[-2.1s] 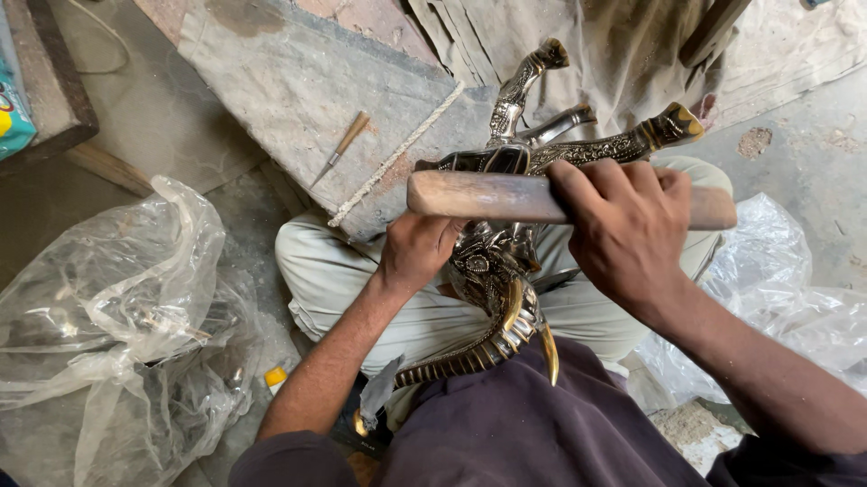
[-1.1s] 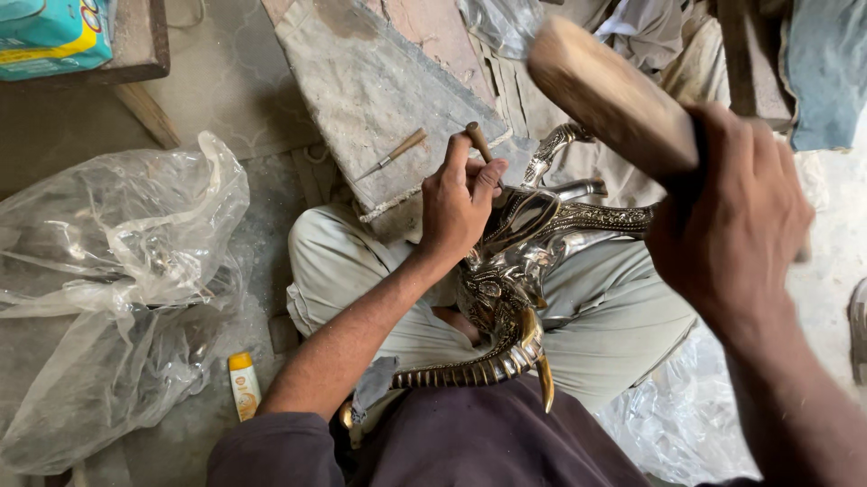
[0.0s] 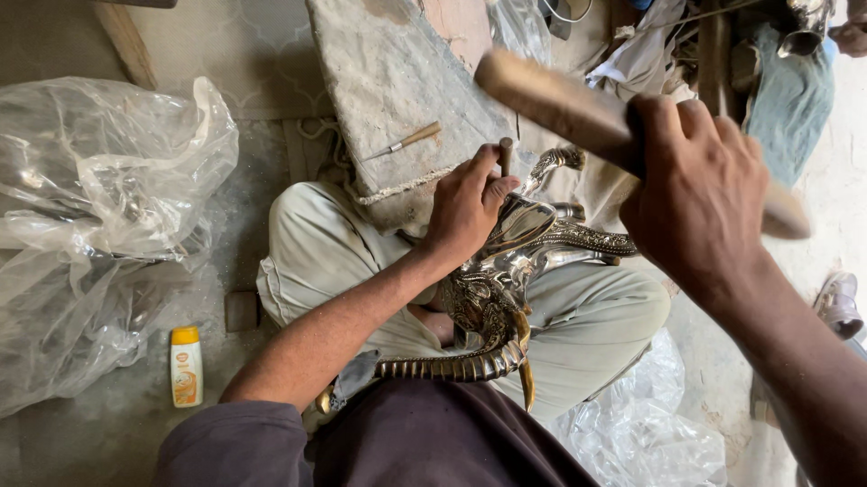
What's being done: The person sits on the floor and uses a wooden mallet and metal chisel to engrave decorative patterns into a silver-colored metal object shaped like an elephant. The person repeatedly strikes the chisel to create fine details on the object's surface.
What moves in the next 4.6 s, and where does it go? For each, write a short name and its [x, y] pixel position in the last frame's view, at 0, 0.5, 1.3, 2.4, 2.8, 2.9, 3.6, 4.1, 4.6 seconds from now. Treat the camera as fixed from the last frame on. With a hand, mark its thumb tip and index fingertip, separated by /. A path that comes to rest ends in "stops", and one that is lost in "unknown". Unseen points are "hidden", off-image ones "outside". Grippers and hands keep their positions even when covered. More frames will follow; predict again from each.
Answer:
wooden mallet stick: [639, 142] [676, 174] [659, 171] [681, 197] [684, 198] [636, 178] [676, 201] [634, 192] [670, 208]
small metal chisel: [505, 165] [505, 172] [497, 178] [492, 193] [492, 196] [492, 191] [488, 205] [487, 206] [486, 217]
left hand: [516, 179]/[505, 159] [518, 183]/[503, 169] [514, 192]/[498, 186] [510, 199]/[497, 197] [507, 204]/[497, 200] [506, 205]/[498, 198] [505, 213]/[499, 204] [505, 218]/[500, 210] [504, 222]/[501, 208]
right hand: [658, 157]/[652, 127] [666, 170]/[657, 136] [660, 181]/[650, 141] [645, 177]/[647, 162] [642, 176]/[643, 162] [645, 176]/[643, 158] [644, 188]/[634, 156] [642, 194]/[634, 168] [635, 197]/[630, 178]

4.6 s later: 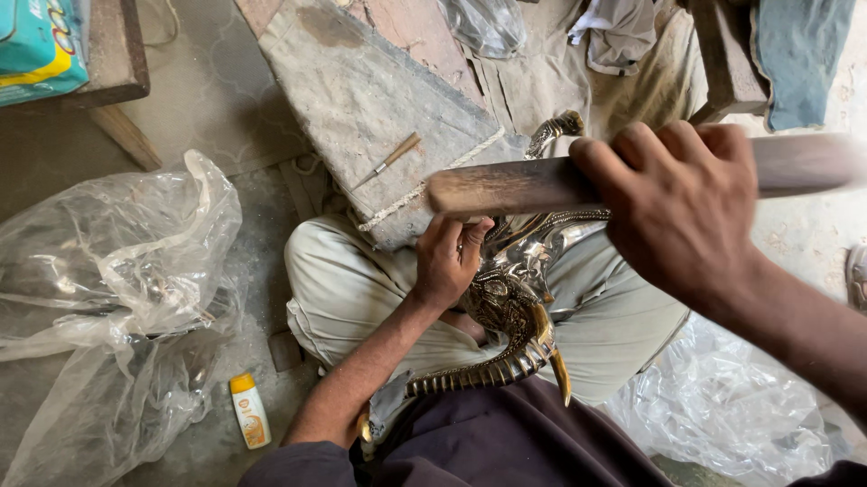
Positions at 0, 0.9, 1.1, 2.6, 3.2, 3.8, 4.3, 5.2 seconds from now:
wooden mallet stick: [643, 179] [582, 182] [586, 180] [671, 284] [680, 250] [665, 235] [701, 223] [698, 235]
small metal chisel: [469, 223] [470, 224] [471, 224] [532, 149] [572, 184] [567, 178] [569, 181] [560, 184]
left hand: [487, 224]/[482, 211] [486, 228]/[480, 222] [485, 230]/[481, 218] [539, 174]/[541, 144] [557, 202]/[577, 172] [552, 203]/[567, 170] [554, 204]/[581, 172] [546, 202]/[582, 175]
right hand: [605, 175]/[596, 156] [604, 183]/[591, 161] [597, 181]/[588, 157] [640, 302]/[672, 275] [676, 277]/[704, 222] [665, 268]/[695, 215] [669, 275]/[708, 224] [668, 272]/[708, 212]

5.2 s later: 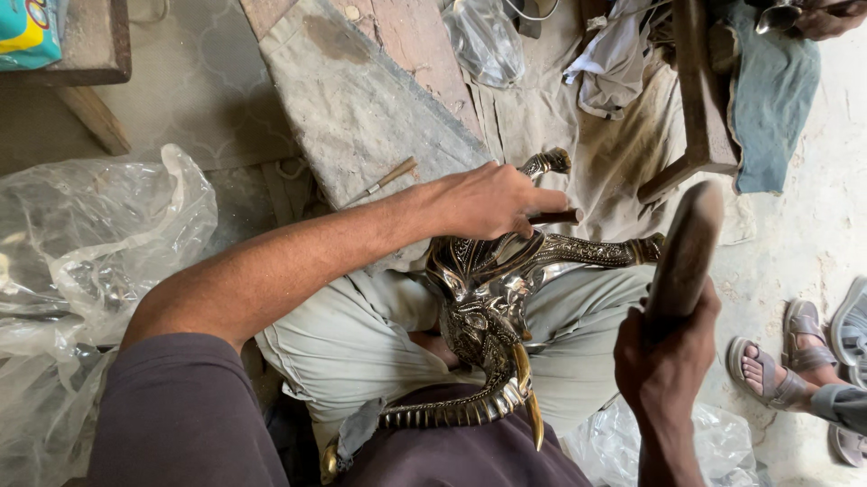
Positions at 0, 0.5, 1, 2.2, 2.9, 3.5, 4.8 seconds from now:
wooden mallet stick: [675, 284] [644, 279] [656, 273] [557, 184] [609, 177] [631, 217] [644, 213]
small metal chisel: [550, 216] [546, 216] [415, 312] [402, 388] [439, 363] [424, 344] [482, 209]
engraved metal elephant: [490, 291] [490, 291] [490, 291] [475, 303] [503, 297] [515, 286] [515, 286]
left hand: [534, 233]/[572, 211] [531, 221]/[566, 209] [433, 326]/[427, 317] [418, 398]/[416, 385] [445, 374]/[451, 385] [440, 345]/[435, 339] [493, 228]/[483, 202]
right hand: [643, 315]/[687, 264] [638, 313]/[670, 263] [615, 292]/[634, 255] [531, 218]/[548, 194] [580, 218]/[585, 201] [588, 250]/[614, 240] [642, 219]/[646, 181]

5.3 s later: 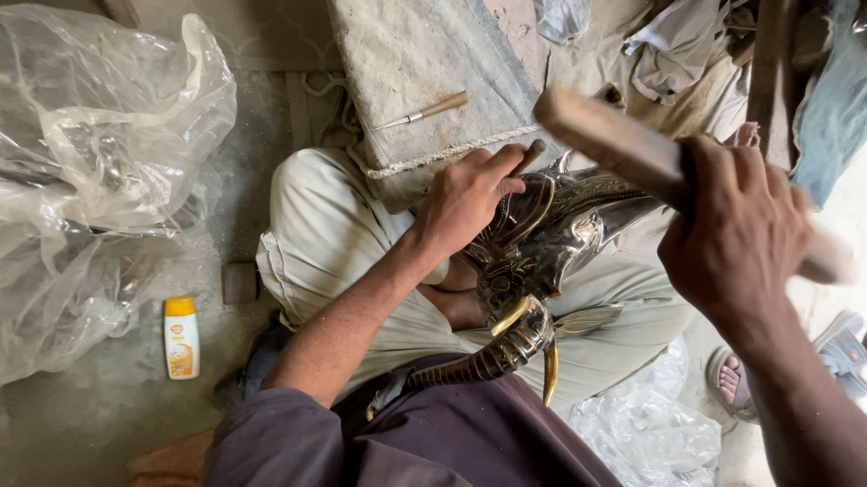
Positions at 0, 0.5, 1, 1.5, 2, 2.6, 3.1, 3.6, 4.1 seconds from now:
wooden mallet stick: [694, 183] [682, 160] [673, 153] [662, 176] [704, 172] [675, 143] [709, 178] [670, 206] [678, 213]
small metal chisel: [523, 162] [514, 165] [507, 176] [505, 186] [494, 151] [484, 163] [488, 165] [524, 178] [444, 157]
left hand: [518, 178]/[523, 155] [517, 187]/[515, 161] [514, 197]/[508, 166] [508, 205]/[502, 183] [508, 169]/[497, 143] [507, 180]/[485, 175] [504, 181]/[489, 174] [522, 197]/[529, 169] [470, 168]/[457, 153]
right hand: [687, 191]/[708, 138] [674, 184]/[690, 150] [667, 186]/[687, 139] [675, 200]/[677, 158] [711, 207]/[732, 148] [640, 138]/[636, 115] [645, 155]/[648, 135] [663, 233]/[677, 204] [670, 232]/[693, 203]

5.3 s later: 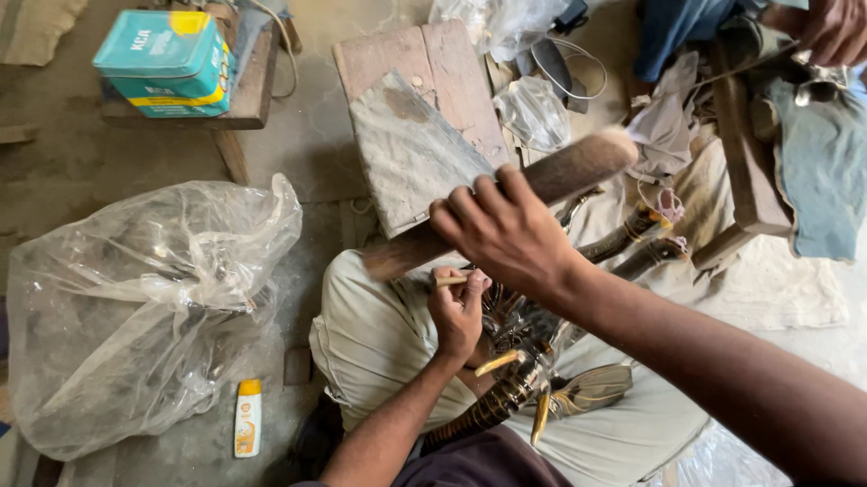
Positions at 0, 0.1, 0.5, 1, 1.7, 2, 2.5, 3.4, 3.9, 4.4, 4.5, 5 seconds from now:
wooden mallet stick: [501, 206] [496, 203] [490, 203] [558, 189] [625, 227] [640, 272] [626, 248] [539, 206] [568, 219] [585, 224] [646, 247] [660, 267]
small metal chisel: [457, 280] [455, 271] [460, 257] [477, 242] [506, 243] [530, 256] [464, 247] [454, 267] [465, 267] [486, 252] [496, 255] [486, 252]
left hand: [475, 268]/[465, 272] [477, 268]/[468, 269] [482, 259]/[473, 255] [497, 252]/[479, 243] [492, 251]/[503, 237] [508, 256]/[525, 250] [483, 255]/[474, 245] [476, 264]/[468, 266] [485, 266]/[476, 264] [499, 262]/[489, 260] [500, 262]/[493, 257] [496, 256]/[491, 250]
right hand: [469, 216]/[452, 195] [468, 221]/[454, 197] [493, 216]/[471, 191] [570, 196]/[560, 180] [629, 246]/[631, 226] [643, 279]/[647, 259] [634, 257]/[635, 231] [483, 232]/[479, 207] [528, 233]/[516, 206] [599, 233]/[593, 211] [613, 243]/[605, 220] [637, 265]/[630, 241]

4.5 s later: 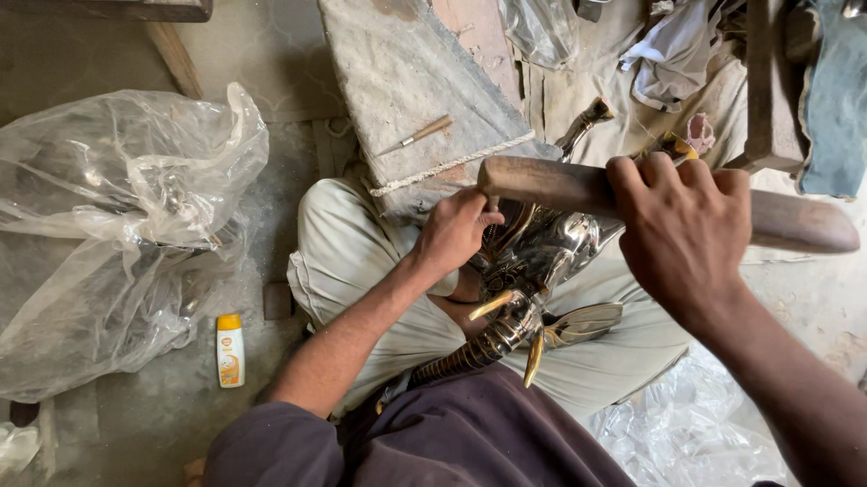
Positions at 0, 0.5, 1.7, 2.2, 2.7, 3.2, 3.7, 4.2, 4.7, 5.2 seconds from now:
wooden mallet stick: [667, 203] [675, 225] [488, 170] [542, 186] [662, 197] [647, 209] [638, 192] [515, 173] [606, 167] [687, 236]
small metal chisel: [492, 203] [480, 199] [447, 218] [455, 235] [475, 224] [496, 213] [451, 212] [447, 220] [460, 230] [426, 171]
left hand: [495, 211]/[488, 206] [491, 204]/[486, 198] [471, 221]/[460, 220] [479, 227]/[468, 222] [495, 217]/[492, 205] [489, 216]/[500, 198] [475, 218]/[463, 214] [472, 223]/[464, 220] [480, 226]/[470, 222] [447, 182]/[431, 168]
right hand: [629, 196]/[623, 170] [650, 221]/[645, 194] [480, 179]/[469, 158] [525, 202]/[496, 168] [625, 192]/[616, 169] [638, 209]/[632, 186] [623, 181]/[625, 171] [503, 180]/[498, 158] [537, 183]/[531, 165] [670, 266]/[696, 248]

